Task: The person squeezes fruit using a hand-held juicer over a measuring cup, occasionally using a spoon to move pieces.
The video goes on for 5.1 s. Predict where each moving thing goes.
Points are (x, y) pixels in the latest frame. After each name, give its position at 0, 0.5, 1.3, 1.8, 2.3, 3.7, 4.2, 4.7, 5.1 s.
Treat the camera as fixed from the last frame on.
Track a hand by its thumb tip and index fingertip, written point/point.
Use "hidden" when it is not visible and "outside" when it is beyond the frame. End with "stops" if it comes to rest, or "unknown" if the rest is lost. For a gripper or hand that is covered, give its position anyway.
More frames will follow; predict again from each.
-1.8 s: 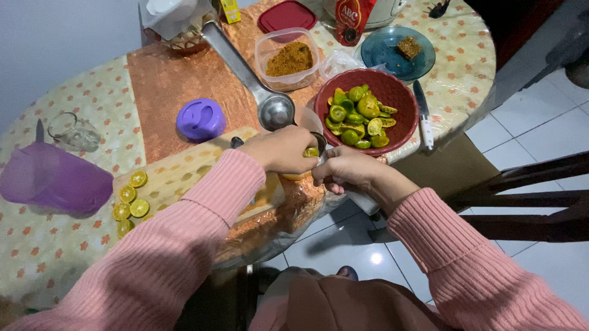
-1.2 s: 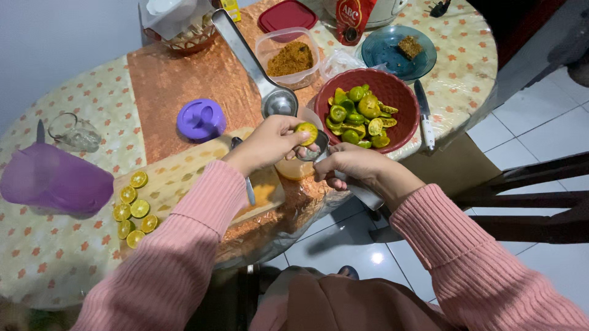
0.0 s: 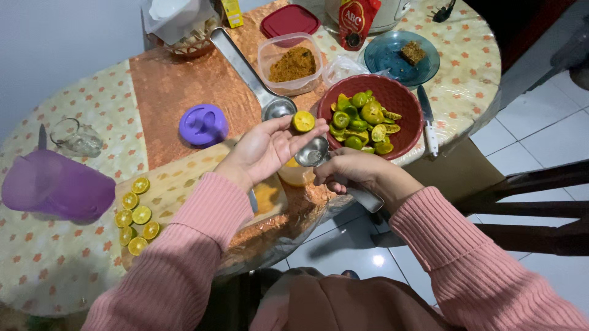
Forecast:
metal hand-held citrus juicer: (294, 130) (295, 127) (290, 122) (286, 124) (287, 124) (280, 131) (281, 121) stops
squeezed lime half: (304, 121) (303, 119) (299, 128) (299, 135) (300, 138) (308, 145) (301, 129) stops
left hand: (288, 115)/(312, 118) (289, 114)/(308, 117) (296, 127)/(305, 115) (295, 122)/(305, 124) (296, 133)/(301, 127) (300, 153)/(298, 148) (296, 136)/(300, 124) (295, 134)/(301, 121) (295, 131)/(300, 117)
right hand: (318, 179)/(320, 174) (320, 174)/(320, 171) (314, 168)/(313, 171) (311, 168)/(311, 171) (312, 170)/(313, 171) (306, 176)/(313, 176) (306, 171)/(310, 169) stops

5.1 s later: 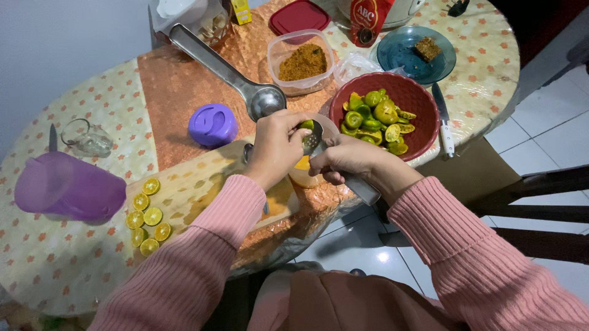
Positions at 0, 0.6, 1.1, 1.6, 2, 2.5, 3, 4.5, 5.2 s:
metal hand-held citrus juicer: (287, 120) (289, 121) (288, 122) (289, 123) (290, 125) (293, 126) (304, 125) (202, 164) (234, 154)
squeezed lime half: (306, 125) (303, 126) (300, 126) (301, 123) (307, 119) (315, 109) hidden hidden hidden
lime half with greenish flesh: (153, 215) (153, 215) (153, 215) (153, 215) (153, 215) (153, 215) (153, 215) (158, 200) (228, 185)
left hand: (304, 130)/(309, 117) (305, 134)/(306, 122) (299, 133)/(304, 127) (299, 129)/(307, 120) (300, 123)/(311, 114) (319, 119)/(319, 111) (327, 91)/(331, 70) (171, 200)/(165, 190) (254, 176)/(249, 167)
right hand: (312, 170)/(319, 165) (314, 170)/(322, 166) (313, 172)/(320, 166) (314, 171)/(320, 167) (315, 174)/(320, 169) (315, 174)/(321, 170) (321, 171)/(328, 169) (228, 201)/(238, 192) (260, 195)/(271, 196)

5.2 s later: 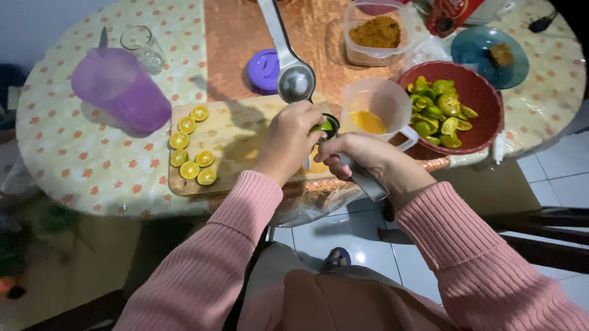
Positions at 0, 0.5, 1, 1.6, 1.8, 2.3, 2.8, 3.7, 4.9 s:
metal hand-held citrus juicer: (309, 106) (344, 105) (355, 92) (388, 100) (387, 96) (387, 94) (399, 83) (377, 107) (355, 75)
lime half with greenish flesh: (323, 126) (368, 133) (384, 119) hidden hidden hidden hidden hidden (366, 92)
left hand: (322, 133)/(321, 123) (346, 137)/(347, 127) (341, 83)/(339, 79) (353, 101)/(372, 82) (330, 102)/(345, 73) (322, 112)/(336, 85) (320, 117)/(333, 94) (363, 117)/(362, 110) (199, 112)/(196, 104)
right hand: (321, 154)/(332, 157) (351, 155)/(361, 157) (383, 100)/(367, 139) (408, 99)/(399, 133) (400, 105)/(401, 132) (399, 123)/(417, 139) (404, 119)/(437, 116) (419, 101)/(391, 141) (392, 106)/(385, 132)

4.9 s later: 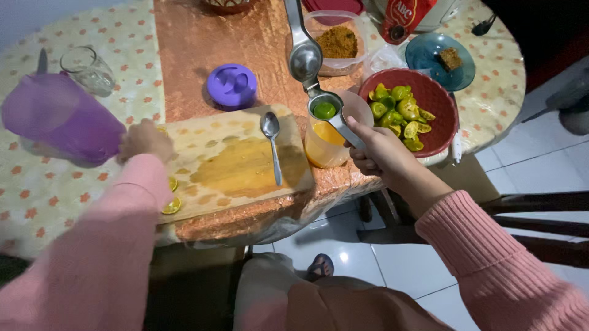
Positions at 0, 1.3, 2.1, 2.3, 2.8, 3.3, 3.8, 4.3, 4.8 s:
metal hand-held citrus juicer: (314, 89) (328, 87) (331, 88) (329, 90) (349, 112) (360, 117) (354, 112) (349, 114) (352, 119)
lime half with greenish flesh: (323, 109) (339, 116) (342, 119) hidden hidden hidden hidden hidden hidden
lime half with yellow flesh: (161, 133) (360, 114) (373, 122) (371, 123) (380, 131) (385, 146) hidden hidden hidden
left hand: (157, 132)/(153, 124) (330, 110)/(335, 95) (312, 65)/(297, 39) (317, 75)/(315, 59) (325, 105)/(343, 93) (340, 119)/(351, 111) (298, 124)/(306, 102) (291, 125)/(298, 101) (289, 127)/(292, 104)
right hand: (352, 118)/(348, 143) (360, 134)/(356, 149) (370, 137)/(363, 154) (366, 141)/(362, 156) (408, 98)/(353, 156) (368, 108)/(358, 162) (359, 125)/(362, 149) (371, 150)/(392, 140) (357, 147)/(394, 133)

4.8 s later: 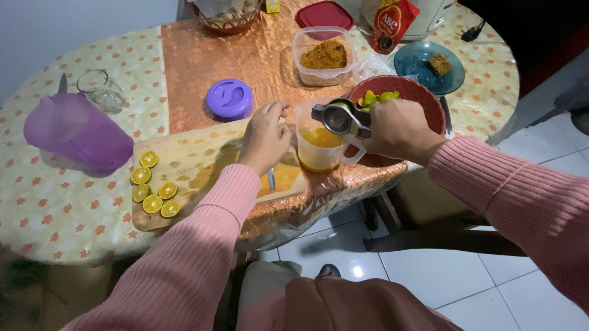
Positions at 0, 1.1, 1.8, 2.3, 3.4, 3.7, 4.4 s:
metal hand-held citrus juicer: (342, 119) (343, 109) (340, 109) (340, 115) (333, 113) (341, 114) (340, 105)
left hand: (283, 128)/(285, 107) (284, 131)/(285, 112) (323, 119)/(314, 100) (317, 114)/(318, 96) (310, 110)/(315, 95) (292, 111)/(286, 86) (282, 118)/(281, 95)
right hand: (349, 144)/(383, 130) (376, 125)/(382, 115) (370, 123)/(386, 111) (359, 156)/(360, 147) (343, 146)/(350, 147) (345, 150)/(356, 153) (342, 144)/(351, 146)

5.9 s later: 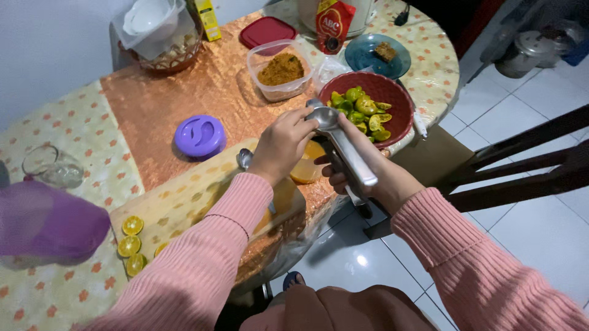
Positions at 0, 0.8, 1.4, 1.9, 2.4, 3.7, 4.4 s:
metal hand-held citrus juicer: (329, 125) (308, 128) (234, 170) (249, 167) (290, 138) (310, 119) (334, 121)
lime half with greenish flesh: hidden (318, 151) (254, 188) (267, 188) (304, 163) (327, 147) hidden
lime half with yellow flesh: hidden (317, 143) (249, 181) (264, 180) (301, 155) (324, 140) (336, 138)
lime half with yellow flesh: hidden hidden (188, 256) (197, 236) (294, 150) (328, 131) (339, 128)
left hand: (311, 133)/(315, 123) (289, 101)/(291, 101) (181, 241)/(173, 248) (203, 229)/(201, 238) (288, 144)/(280, 133) (317, 120)/(283, 92) (324, 127)/(322, 100)
right hand: (343, 114)/(320, 163) (331, 160)/(327, 169) (269, 193)/(269, 201) (279, 194)/(280, 203) (312, 179)/(311, 179) (334, 161)/(339, 160) (352, 119)/(341, 157)

